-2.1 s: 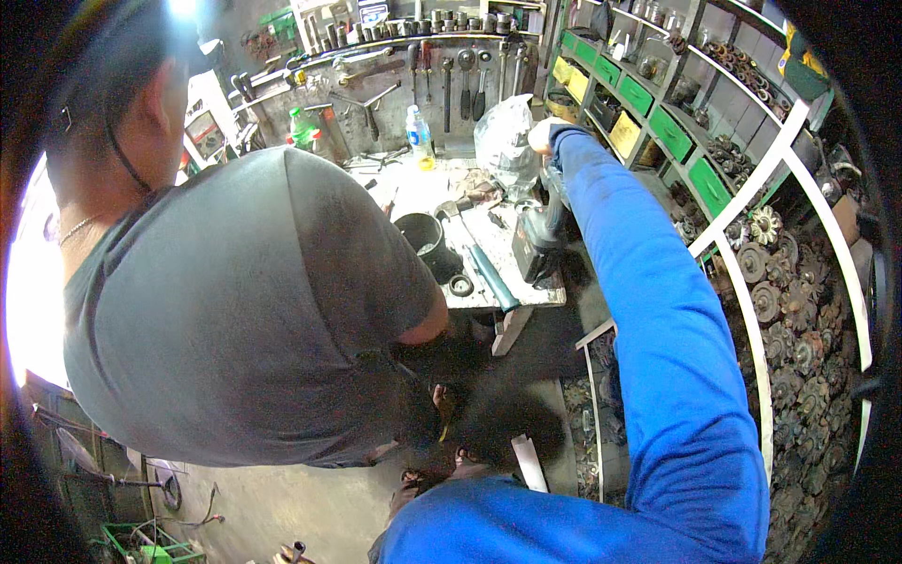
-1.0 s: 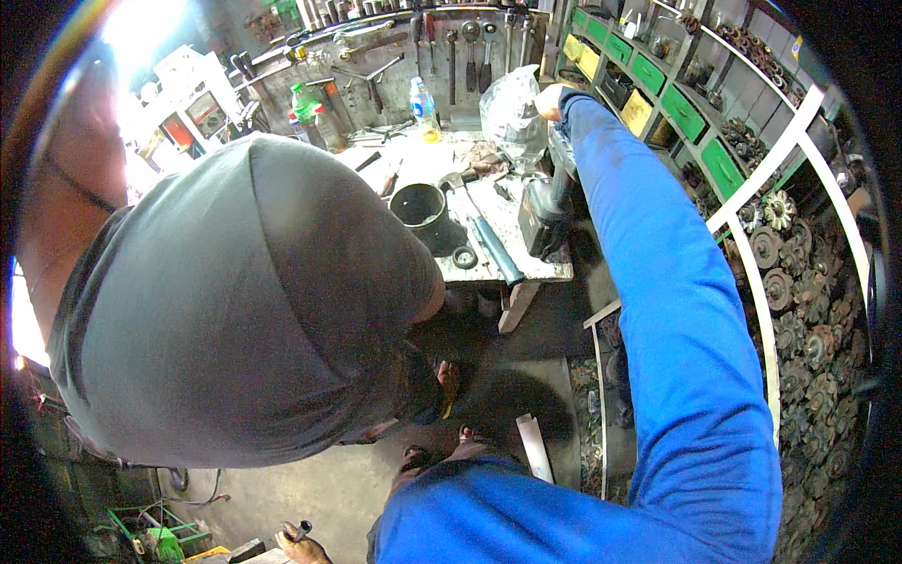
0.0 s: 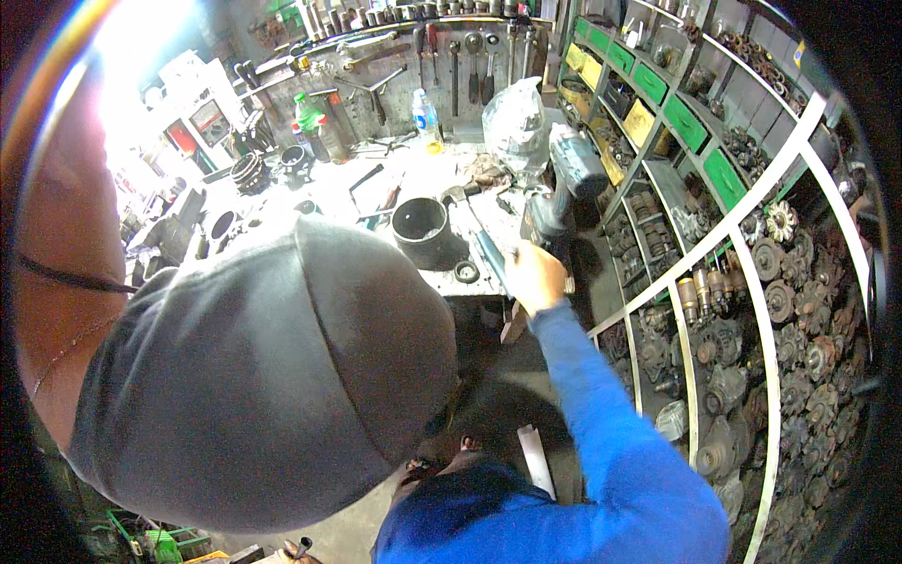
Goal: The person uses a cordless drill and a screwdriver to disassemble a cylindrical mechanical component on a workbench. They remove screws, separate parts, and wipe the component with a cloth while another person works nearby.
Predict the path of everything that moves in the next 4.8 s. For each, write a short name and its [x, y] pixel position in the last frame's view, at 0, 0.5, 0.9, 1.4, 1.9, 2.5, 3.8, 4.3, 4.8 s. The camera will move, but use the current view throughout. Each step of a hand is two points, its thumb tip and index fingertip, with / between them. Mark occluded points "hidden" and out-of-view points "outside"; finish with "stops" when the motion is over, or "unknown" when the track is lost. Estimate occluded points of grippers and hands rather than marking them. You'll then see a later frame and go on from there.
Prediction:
cordless impact drill: [568, 183] [571, 182] [616, 314] [455, 511] [317, 485] [154, 394] [178, 372] [182, 365] [180, 361]
metal socket extension: [303, 547] [303, 536] [297, 528] [234, 494] [194, 415] [177, 361] [212, 335] [217, 329] [217, 326]
left hand: [286, 546]/[287, 549] [287, 530]/[289, 538] [281, 524]/[280, 529] [216, 483]/[217, 493] [181, 398]/[177, 404] [173, 338]/[168, 340] [213, 314]/[211, 308] [215, 308]/[214, 301] [214, 304]/[216, 299]
right hand: [508, 255]/[517, 253] [551, 174]/[571, 162] [598, 305]/[609, 288] [480, 483]/[502, 471] [348, 499]/[346, 482] [198, 411]/[190, 390] [208, 383]/[215, 370] [217, 382]/[221, 368] [218, 377]/[220, 360]

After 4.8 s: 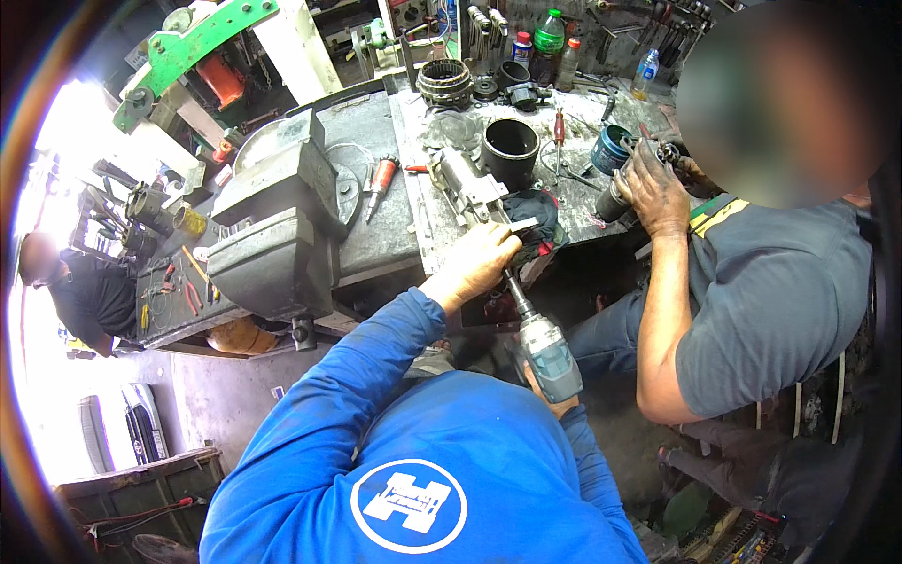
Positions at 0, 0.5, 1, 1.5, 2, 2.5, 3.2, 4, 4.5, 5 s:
cordless impact drill: [548, 360] [549, 357] [544, 363] [529, 370] [553, 363] [549, 365] [545, 363] [535, 366] [537, 372] [553, 348]
metal socket extension: [514, 290] [505, 272] [510, 274] [519, 275] [518, 273] [517, 276] [512, 270] [499, 269] [503, 284] [513, 262]
silver starter motor: [472, 190] [479, 194] [480, 203] [493, 204] [492, 202] [491, 203] [491, 202] [473, 196] stops
left hand: [501, 259]/[513, 248] [465, 140]/[453, 129] [473, 157]/[463, 151] [477, 150]/[467, 144] [473, 148]/[466, 143] [472, 149]/[470, 143] [473, 149]/[469, 143] [471, 229]/[467, 232] [493, 234]/[491, 236] [487, 223]/[485, 225]
right hand: [525, 364]/[528, 338] [526, 363]/[534, 340] [523, 366]/[522, 357] [520, 370]/[521, 343] [527, 366]/[529, 355] [520, 366]/[529, 352] [517, 366]/[523, 353] [513, 365]/[519, 352] [518, 371]/[522, 345] [543, 348]/[546, 324]

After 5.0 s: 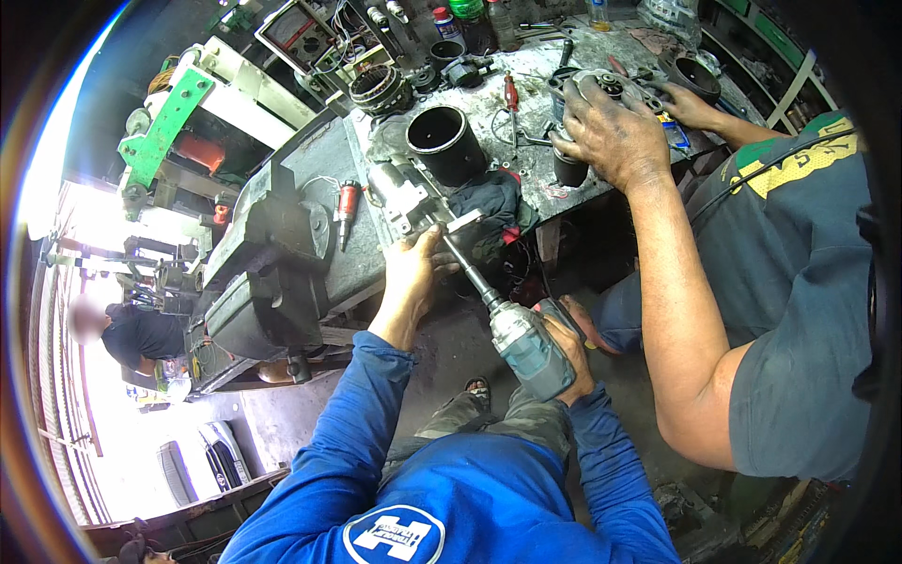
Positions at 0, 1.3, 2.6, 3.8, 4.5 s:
cordless impact drill: [531, 350] [517, 368] [527, 365] [527, 351] [545, 368]
metal socket extension: [467, 264] [459, 258] [463, 258] [462, 243] [483, 262]
left hand: [435, 227]/[440, 227] [393, 160]/[392, 165] [389, 162]/[390, 166] [389, 160]/[388, 155] [449, 235]/[452, 240]
right hand: [520, 352]/[517, 324] [519, 325]/[518, 311] [612, 141]/[611, 130] [584, 213]/[588, 195] [525, 363]/[523, 346]

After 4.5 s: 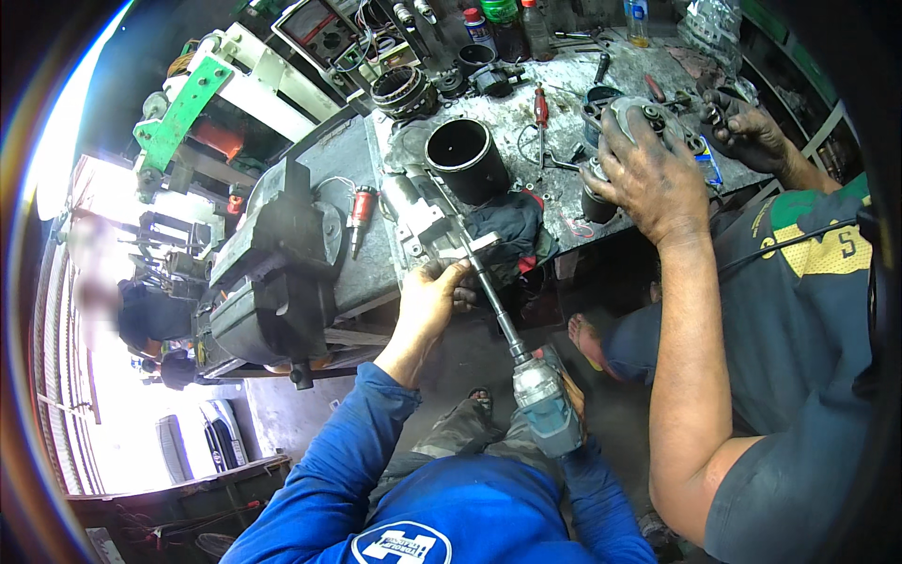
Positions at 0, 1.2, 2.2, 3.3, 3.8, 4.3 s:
cordless impact drill: [547, 403] [302, 106] [307, 131] stops
metal socket extension: [495, 300] [198, 118] [221, 111] hidden hidden hidden
silver starter motor: [430, 220] hidden [400, 211] [428, 229] [412, 249] [408, 251]
long red-handled screwdriver: [541, 116] [541, 116] [541, 116] [541, 116] [569, 112] [469, 50]
left hand: [463, 260]/[466, 264] [273, 303]/[255, 284] [252, 308]/[233, 289] [410, 207]/[390, 195] [382, 237]/[377, 227] [375, 237]/[377, 228]
right hand: [527, 398]/[527, 381] [292, 122]/[299, 110] [390, 120]/[400, 106] [526, 181]/[530, 173] [562, 116]/[577, 115] [460, 26]/[486, 12]

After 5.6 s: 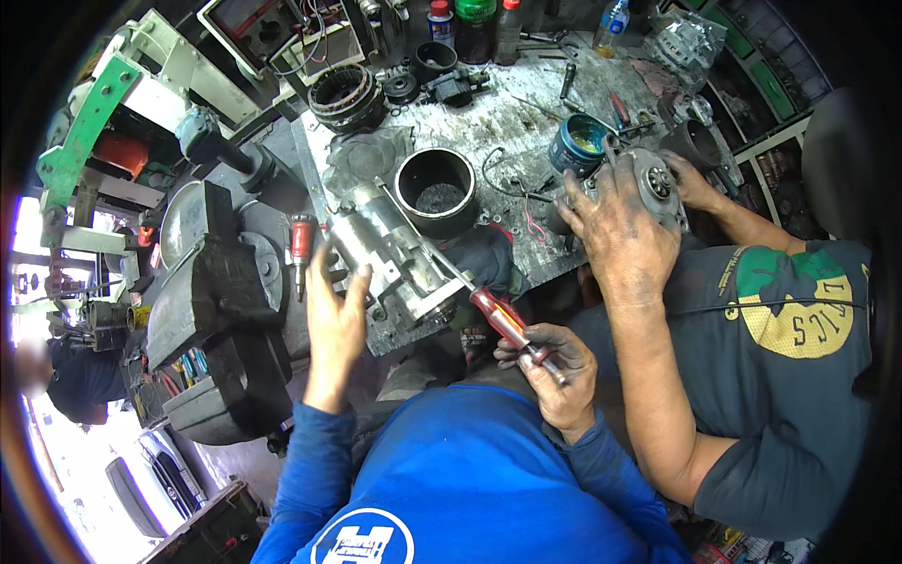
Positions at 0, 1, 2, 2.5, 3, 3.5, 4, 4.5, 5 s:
long red-handled screwdriver: [490, 310] [485, 231] [513, 289] [460, 298] [376, 330] [351, 295] [459, 383] [453, 343] [453, 348]
dark and red rag: [483, 261] [483, 261] [483, 261] [483, 261] [475, 246] [429, 348] [473, 420] [467, 389] [471, 401]
left hand: [365, 269]/[329, 242] [408, 321]/[407, 285] [365, 326]/[355, 300] [462, 318]/[467, 288] [347, 295]/[391, 279] [347, 274]/[376, 272] [426, 364]/[412, 319] [399, 292]/[388, 224] [396, 290]/[388, 226]
right hand: [523, 358]/[522, 331] [491, 249]/[492, 223] [509, 254]/[503, 249] [480, 349]/[477, 305] [495, 245]/[498, 238] [452, 329]/[453, 312] [472, 410]/[483, 377] [463, 363]/[461, 334] [458, 369]/[446, 353]

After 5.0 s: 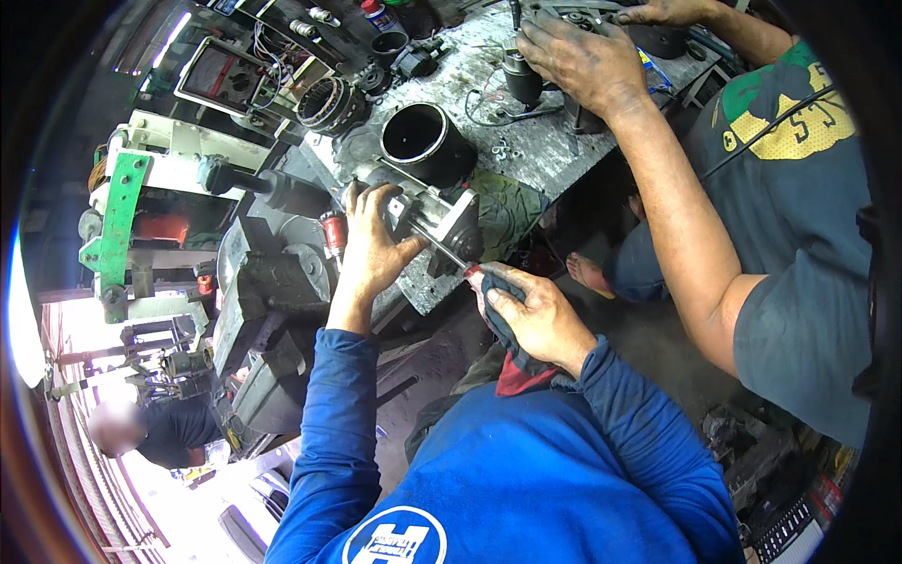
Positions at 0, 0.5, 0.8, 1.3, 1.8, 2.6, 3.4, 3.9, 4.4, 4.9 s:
silver starter motor: [417, 213] [416, 214] [415, 214] [410, 212] [420, 216] [435, 205] [403, 209] [400, 212] [430, 204] [415, 203]
long red-handled screwdriver: [469, 268] [468, 271] [467, 268] [469, 270] [487, 276] [501, 247] [505, 256] [485, 267] [495, 274] [499, 271]
dark and red rag: [510, 324] [510, 318] [509, 320] [491, 306] [452, 284] [461, 294] [475, 354] [436, 366] [421, 329] [417, 309]
left hand: [419, 242]/[392, 187] [411, 239]/[392, 189] [409, 238]/[394, 190] [365, 176]/[341, 174] [383, 189]/[371, 186] [395, 168]/[374, 164] [440, 227]/[384, 186] [411, 232]/[379, 191] [400, 160]/[398, 160] [397, 160]/[392, 158]
right hand: [489, 295]/[475, 283] [499, 285]/[473, 290] [488, 286]/[471, 282] [487, 274]/[466, 284] [493, 293]/[504, 309] [510, 266]/[538, 268] [513, 270]/[514, 274] [503, 268]/[501, 300] [506, 282]/[503, 302] [503, 288]/[515, 306]

